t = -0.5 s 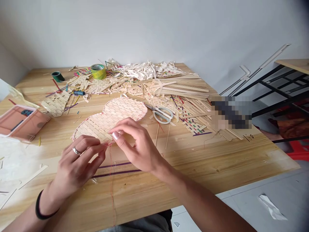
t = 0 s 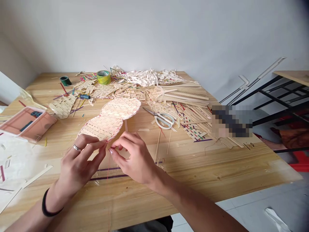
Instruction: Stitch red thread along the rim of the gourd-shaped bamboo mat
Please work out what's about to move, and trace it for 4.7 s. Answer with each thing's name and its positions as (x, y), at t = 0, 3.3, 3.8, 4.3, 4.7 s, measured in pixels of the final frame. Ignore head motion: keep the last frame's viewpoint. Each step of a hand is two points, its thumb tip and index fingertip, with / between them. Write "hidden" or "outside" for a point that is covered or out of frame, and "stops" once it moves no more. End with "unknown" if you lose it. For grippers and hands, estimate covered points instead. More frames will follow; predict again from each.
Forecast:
gourd-shaped woven bamboo mat: (111, 120) (89, 121) (93, 116) (101, 121) (105, 123)
needle with red thread: (108, 148) hidden (235, 106) (114, 137) (114, 142)
left hand: (103, 145)/(106, 145) (92, 137)/(95, 139) (97, 133)/(99, 134) (107, 144)/(110, 145) (108, 147)/(112, 147)

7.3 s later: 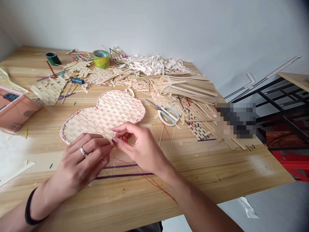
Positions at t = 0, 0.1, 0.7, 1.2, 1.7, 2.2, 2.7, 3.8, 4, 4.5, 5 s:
left hand: (106, 151)/(114, 151) (106, 152)/(115, 154) (107, 150)/(120, 150) (105, 150)/(120, 150) (102, 157)/(114, 156) (105, 161)/(113, 161) (107, 162)/(112, 162) (106, 162)/(114, 164) (107, 158)/(113, 161) (102, 148)/(112, 149) (102, 145)/(109, 144)
right hand: (114, 140)/(110, 133) (114, 141)/(110, 134) (114, 138)/(111, 131) (115, 137)/(113, 130) (114, 139)/(114, 126) (114, 143)/(114, 127) (114, 142)/(115, 127) (113, 143)/(110, 143) (112, 136)/(117, 150) (116, 138)/(115, 146) (116, 137)/(110, 145)

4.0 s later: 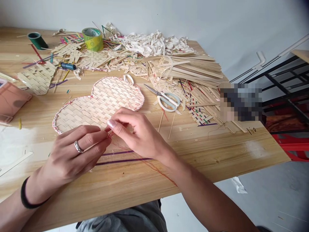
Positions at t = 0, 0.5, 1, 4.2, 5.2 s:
gourd-shaped woven bamboo mat: (98, 106) (94, 103) (94, 100) (65, 94) (86, 90)
needle with red thread: (108, 128) (111, 127) (110, 125) hidden (96, 110)
left hand: (103, 145)/(110, 148) (97, 136)/(108, 136) (97, 132)/(105, 131) (77, 117)/(81, 117) (90, 123)/(91, 114)
right hand: (105, 122)/(112, 136) (111, 124)/(112, 133) (111, 124)/(106, 132) unknown

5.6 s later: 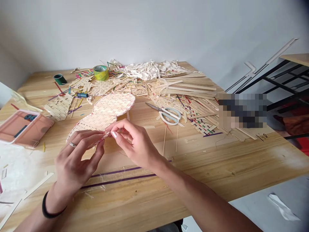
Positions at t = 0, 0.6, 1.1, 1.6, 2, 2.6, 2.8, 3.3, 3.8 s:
gourd-shaped woven bamboo mat: (101, 119) (102, 119) (101, 121) (101, 121) (104, 122) (107, 123) (106, 123) (106, 122) (104, 120)
needle with red thread: (108, 133) (110, 136) (107, 139) (107, 139) (108, 139) (111, 138) (110, 137) (113, 136) (109, 141)
left hand: (101, 142)/(105, 139) (101, 143)/(105, 143) (102, 142)/(105, 145) (102, 143)/(107, 145) (105, 144)/(110, 148) (109, 147)/(114, 150) (109, 146)/(113, 150) (105, 143)/(110, 145) (105, 142)/(106, 145)
right hand: (112, 135)/(112, 136) (110, 139)/(116, 141) (111, 136)/(111, 143) (110, 138)/(111, 143) (107, 138)/(110, 143) (111, 138)/(109, 132) (110, 139)/(107, 135) (115, 130)/(115, 135) (109, 143)/(109, 144)

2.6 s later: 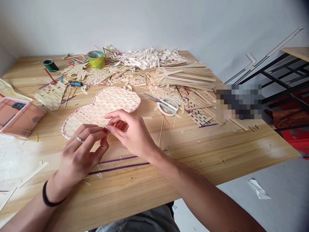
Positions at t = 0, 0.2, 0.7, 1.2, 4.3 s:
gourd-shaped woven bamboo mat: (101, 112) (101, 112) (100, 111) (99, 109) (88, 110)
needle with red thread: (106, 127) (106, 127) (108, 125) (104, 131) (232, 99)
left hand: (104, 136)/(109, 139) (104, 135)/(109, 138) (100, 133)/(105, 134) (100, 131)/(101, 134) (94, 130)/(98, 130)
right hand: (106, 127)/(104, 121) (105, 128)/(102, 124) (110, 118)/(111, 124) (104, 132)/(105, 134) (193, 99)/(193, 106)

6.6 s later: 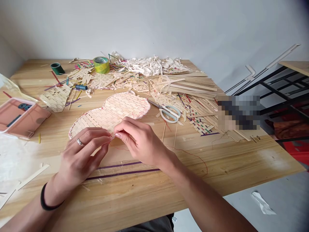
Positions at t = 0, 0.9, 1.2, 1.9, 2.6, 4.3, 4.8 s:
gourd-shaped woven bamboo mat: (110, 115) (110, 116) (110, 116) (109, 115) (109, 114) (93, 114) (94, 113)
needle with red thread: (113, 136) (111, 137) (110, 136) (114, 131) (108, 139) hidden hidden
left hand: (106, 142)/(112, 142) (107, 142)/(113, 143) (107, 141)/(113, 143) (104, 139)/(109, 142) (103, 138)/(104, 142) (93, 133)/(95, 135) (95, 133)/(98, 133)
right hand: (117, 133)/(116, 140) (112, 136)/(113, 143) (112, 136)/(112, 139) (118, 127)/(116, 135) (104, 142)/(108, 144) unknown

